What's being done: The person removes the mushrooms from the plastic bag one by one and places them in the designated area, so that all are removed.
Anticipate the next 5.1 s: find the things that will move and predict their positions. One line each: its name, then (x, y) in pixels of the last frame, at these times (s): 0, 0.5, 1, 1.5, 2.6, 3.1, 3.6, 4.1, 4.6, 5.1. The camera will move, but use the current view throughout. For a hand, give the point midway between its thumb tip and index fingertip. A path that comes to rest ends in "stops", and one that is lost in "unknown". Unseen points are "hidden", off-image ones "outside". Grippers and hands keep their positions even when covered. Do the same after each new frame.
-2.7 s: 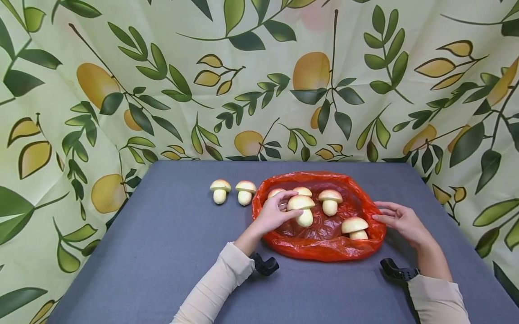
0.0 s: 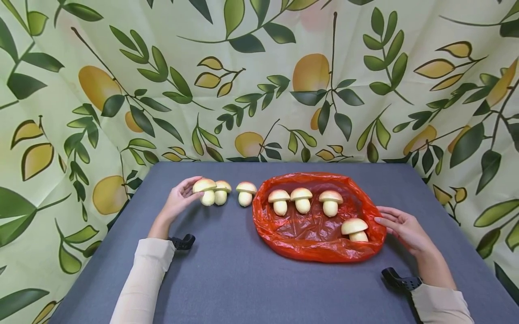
left hand: (203, 186) (198, 184) (196, 183) (197, 184) (200, 185) (197, 184) (194, 179) (206, 177) (220, 178) (236, 183)

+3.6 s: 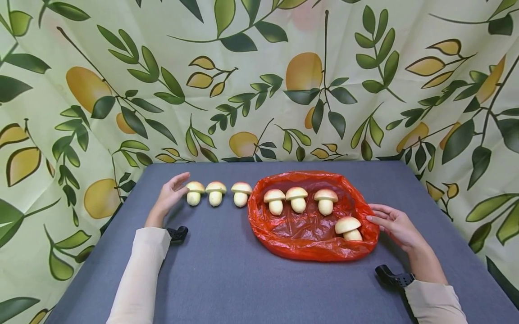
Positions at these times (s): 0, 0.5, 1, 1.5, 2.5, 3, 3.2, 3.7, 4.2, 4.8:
left hand: (188, 181) (200, 179) (214, 178) (231, 183) (280, 201) (302, 210) (311, 214) (328, 223) (344, 223) (353, 226)

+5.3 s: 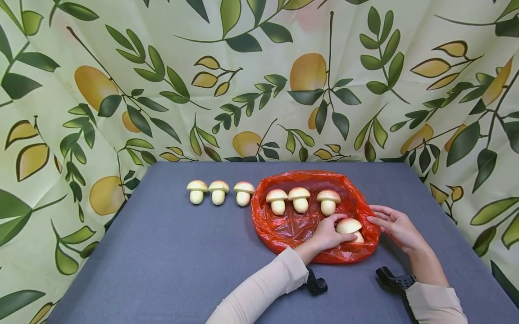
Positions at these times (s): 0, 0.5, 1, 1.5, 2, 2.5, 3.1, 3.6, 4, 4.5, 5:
cream mushroom with pinkish cap: (350, 229) (349, 228) (345, 223) (342, 219) (338, 218) (328, 217) (310, 214) (295, 210) (285, 211) (273, 212) (255, 213)
left hand: (357, 229) (355, 227) (349, 218) (345, 214) (343, 213) (331, 211) (313, 208) (296, 204) (286, 205) (274, 207) (257, 206)

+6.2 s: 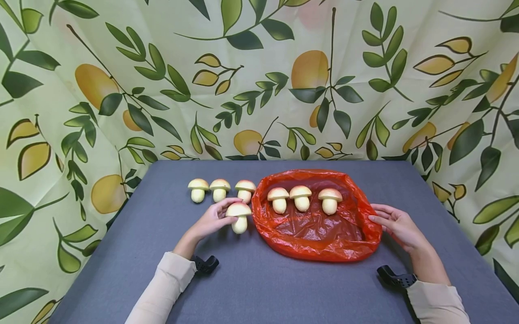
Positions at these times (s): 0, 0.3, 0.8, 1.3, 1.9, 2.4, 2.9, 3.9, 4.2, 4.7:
left hand: (241, 211) (241, 212) (242, 214) (244, 212) (241, 207) (239, 207) (238, 204) (261, 202) (269, 201) (281, 197)

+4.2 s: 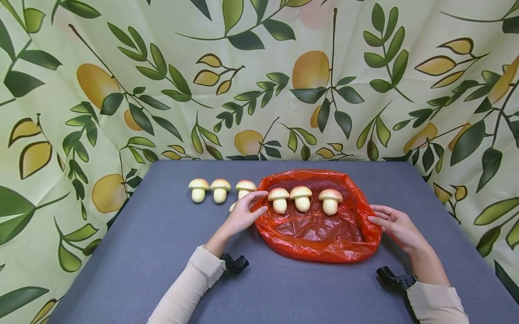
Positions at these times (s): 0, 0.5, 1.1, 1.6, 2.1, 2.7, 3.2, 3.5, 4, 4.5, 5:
cream mushroom with pinkish cap: (279, 200) (279, 200) (281, 200) (283, 205) (286, 210) (287, 211) (287, 210) (287, 209) (283, 209) (277, 210) (266, 213)
left hand: (270, 201) (281, 198) (287, 196) (289, 201) (291, 202) (292, 204) (293, 203) (292, 201) (287, 201) (280, 202) (269, 206)

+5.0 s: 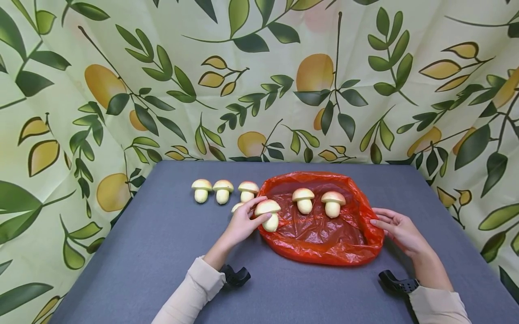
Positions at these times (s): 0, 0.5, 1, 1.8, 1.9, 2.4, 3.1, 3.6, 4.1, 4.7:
cream mushroom with pinkish cap: (268, 214) (259, 216) (248, 215) (229, 218) (227, 218) (222, 216) stops
left hand: (272, 207) (261, 208) (250, 208) (231, 213) (229, 212) (224, 212) (219, 209) stops

